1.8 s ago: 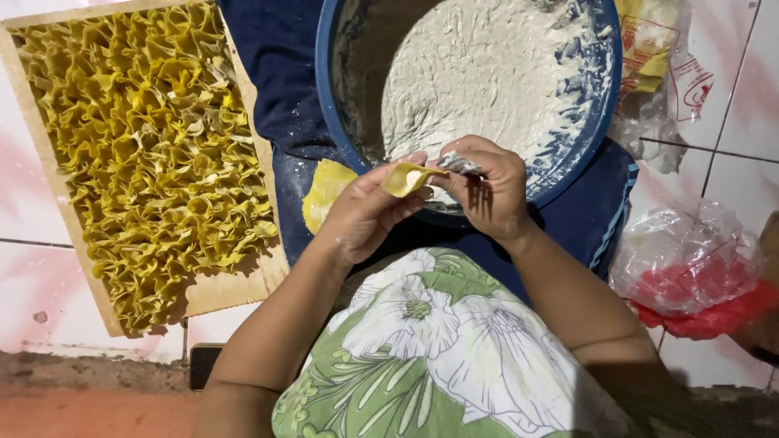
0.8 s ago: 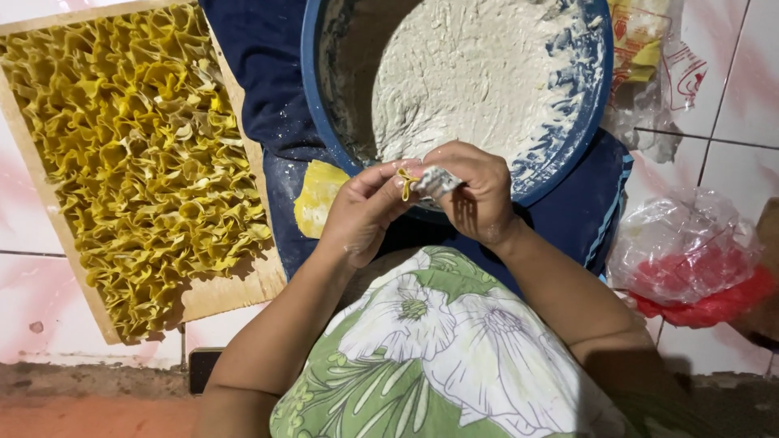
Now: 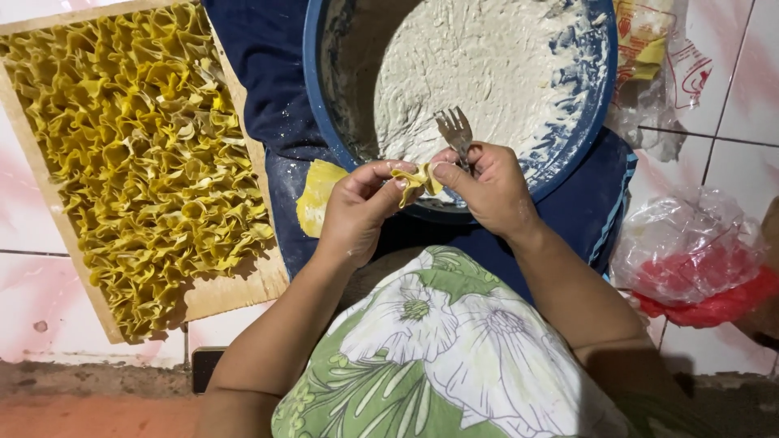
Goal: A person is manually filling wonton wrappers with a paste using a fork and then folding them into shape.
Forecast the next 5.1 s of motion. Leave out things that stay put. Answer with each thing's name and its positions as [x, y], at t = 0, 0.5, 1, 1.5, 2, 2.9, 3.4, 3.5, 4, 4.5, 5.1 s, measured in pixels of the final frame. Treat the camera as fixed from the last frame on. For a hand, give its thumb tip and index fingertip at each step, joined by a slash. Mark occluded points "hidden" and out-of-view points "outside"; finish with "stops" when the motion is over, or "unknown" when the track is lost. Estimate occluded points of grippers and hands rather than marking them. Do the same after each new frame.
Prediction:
metal fork: [461, 144] [438, 155] [443, 162] [444, 143] [435, 142] [429, 145] [432, 145] [431, 144] [433, 144] [452, 148] [450, 170]
yellow wonton wrapper: [416, 180] [411, 170] [417, 167] [388, 174] [225, 213] [180, 310] [183, 304] [185, 297] hidden hidden hidden
left hand: [408, 179]/[408, 165] [403, 174]/[405, 158] [414, 193]/[415, 160] [392, 182]/[383, 159] [236, 203]/[222, 211] [184, 315]/[179, 314] [188, 317]/[183, 312] [192, 306]/[185, 301] [181, 286]/[176, 280] [246, 235]/[247, 227] [341, 221]/[343, 222]
right hand: [429, 164]/[432, 161] [405, 190]/[421, 159] [435, 161]/[424, 158] [435, 151]/[424, 141] [430, 152]/[426, 144] [430, 161]/[427, 154] [432, 162]/[429, 156] [431, 162]/[428, 155] [433, 161]/[432, 157] [464, 157]/[454, 148] [462, 175]/[458, 175]

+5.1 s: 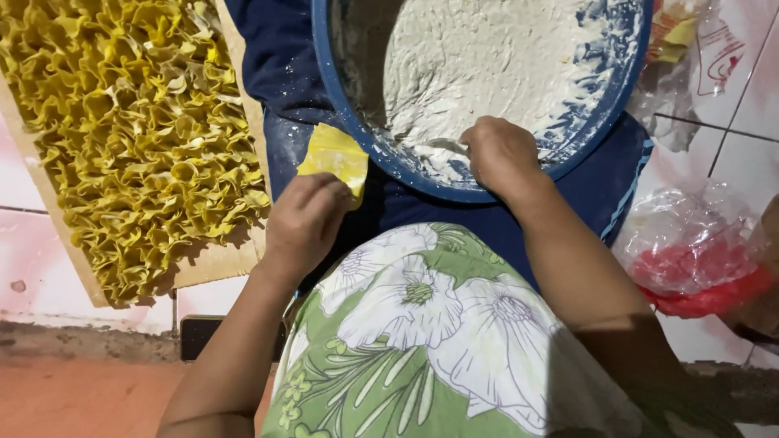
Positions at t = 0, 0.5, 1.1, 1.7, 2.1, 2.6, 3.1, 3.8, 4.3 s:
metal fork: [460, 147] [467, 157] [456, 160] [428, 125] [420, 133] [454, 123] [446, 163] [450, 171] [487, 148]
yellow wonton wrapper: [335, 161] [302, 152] [323, 138] [384, 125] [368, 121] [364, 116] [412, 158] [404, 183] [428, 159]
left hand: [347, 193]/[349, 194] [270, 145]/[277, 144] [298, 126]/[299, 128] [352, 113]/[371, 107] [333, 109]/[353, 102] [319, 105]/[348, 95] [393, 124]/[421, 135] [399, 125]/[431, 149] [415, 156]/[427, 135]
right hand: [473, 154]/[468, 153] [484, 159]/[477, 166] [473, 159]/[470, 172] [447, 140]/[439, 123] [440, 142]/[432, 126] [446, 141]/[450, 126] [439, 140]/[432, 145] [422, 170]/[427, 161] [461, 144]/[451, 154]

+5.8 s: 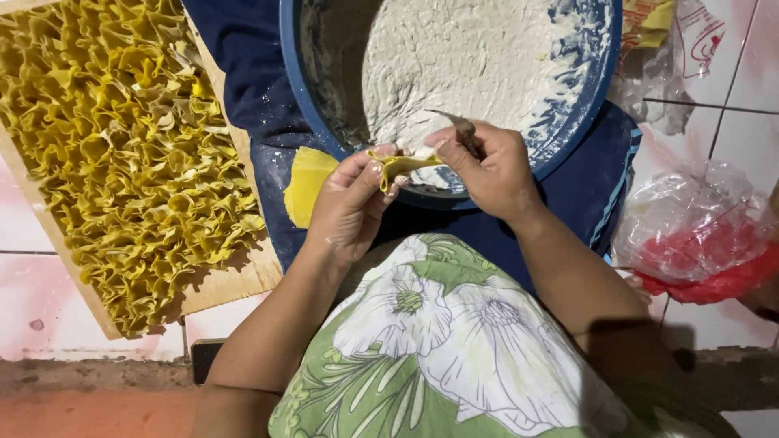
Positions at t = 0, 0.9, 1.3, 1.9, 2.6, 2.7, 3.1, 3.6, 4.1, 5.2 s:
metal fork: [465, 134] [447, 139] [452, 129] [437, 136] [432, 144] [428, 140] [444, 136] [423, 131] [423, 133] [419, 148]
yellow wonton wrapper: [402, 167] [409, 175] [409, 169] [413, 154] [413, 157] [410, 154] [313, 173] [183, 292] [178, 300] hidden
left hand: [379, 164]/[386, 153] [398, 172]/[402, 163] [400, 168]/[399, 159] [398, 172]/[397, 142] [412, 188]/[402, 149] [405, 182]/[391, 142] [317, 178]/[298, 173] [192, 296]/[185, 285] [182, 305]/[180, 300] [334, 221]/[337, 221]
right hand: [436, 140]/[429, 136] [426, 154]/[428, 158] [429, 151]/[424, 147] [415, 162]/[419, 135] [424, 139]/[419, 141] [420, 139]/[418, 141] [430, 142]/[424, 133] [419, 147]/[417, 144] [420, 151]/[418, 143] [435, 146]/[427, 149]

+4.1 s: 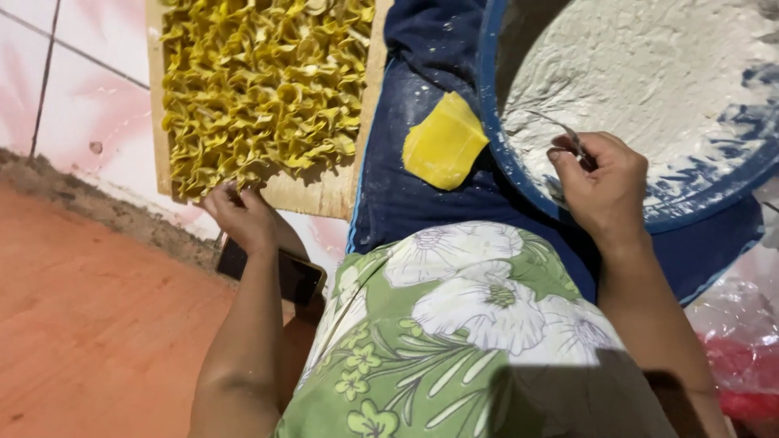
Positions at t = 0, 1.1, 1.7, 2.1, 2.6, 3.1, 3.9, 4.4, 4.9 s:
metal fork: [572, 136] [541, 149] [530, 154] [557, 132] [558, 131] [545, 132] [557, 123] [577, 121] [580, 148]
yellow wonton wrapper: [444, 141] [457, 141] [424, 120] [480, 102] [494, 111] [446, 81] [489, 99] [473, 87] [531, 136]
left hand: [239, 193]/[239, 188] [452, 181]/[455, 183] [395, 105]/[403, 95] [477, 89]/[474, 91] [471, 84]/[487, 83] [414, 57]/[431, 60] [460, 76]/[488, 72] [442, 64]/[460, 64] [496, 107]/[508, 118]
right hand: [558, 152]/[559, 144] [559, 154]/[547, 153] [540, 159]/[532, 156] [567, 153]/[560, 139] [576, 142]/[573, 129] [556, 148]/[547, 141] [571, 147]/[572, 132] [596, 144]/[591, 129] [577, 148]/[577, 146]

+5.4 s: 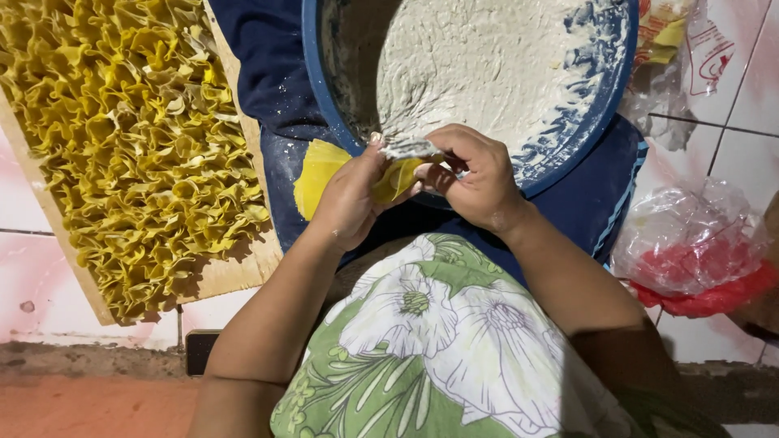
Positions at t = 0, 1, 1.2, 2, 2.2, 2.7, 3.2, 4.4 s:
metal fork: [428, 151] [446, 154] [440, 164] [466, 131] [466, 128] [463, 131] [456, 127] [434, 149]
yellow wonton wrapper: [399, 176] [409, 171] [406, 171] [411, 166] [413, 169] [416, 173] [419, 173] [421, 157]
left hand: [380, 138]/[408, 152] [410, 165]/[412, 148] [412, 167]/[410, 151] [395, 164]/[401, 150] [402, 166]/[406, 152] [410, 169]/[410, 152] [415, 175]/[414, 159] [416, 172]/[420, 146]
right hand: [414, 163]/[418, 152] [419, 155]/[424, 158] [411, 157]/[416, 155] [440, 153]/[433, 151] [440, 153]/[438, 149] [437, 160]/[439, 150] [434, 146]/[436, 150] [430, 151]/[429, 148]

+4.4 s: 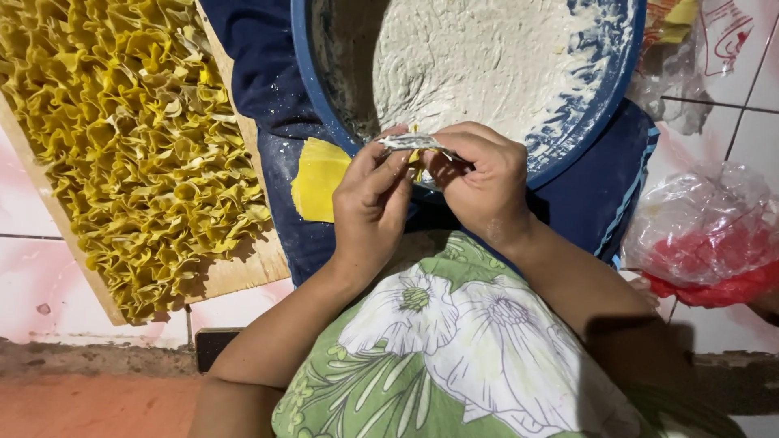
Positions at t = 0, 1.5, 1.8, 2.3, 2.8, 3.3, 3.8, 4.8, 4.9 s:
metal fork: [428, 145] [425, 118] [426, 118] [425, 118] [447, 119] [434, 125] [434, 133] [407, 123] [403, 129]
yellow wonton wrapper: [415, 153] [201, 276] [201, 276] hidden hidden hidden hidden hidden hidden
yellow wonton wrapper: [318, 179] [318, 179] [318, 179] [318, 179] [318, 179] [324, 173] [266, 168] [325, 137] [347, 133]
left hand: [411, 169]/[413, 142] [206, 276]/[201, 269] [201, 281]/[199, 278] [195, 267]/[192, 265] [242, 218]/[250, 220] [346, 210]/[345, 206] [226, 181]/[229, 169] [305, 124]/[307, 118] [318, 131]/[323, 122]
right hand: [424, 146]/[423, 144] [425, 131]/[423, 124] [426, 132]/[427, 126] [427, 131]/[429, 127] [464, 130]/[454, 120] [452, 131]/[438, 121] [450, 139]/[441, 138] [428, 139]/[416, 124] [421, 144]/[410, 128]

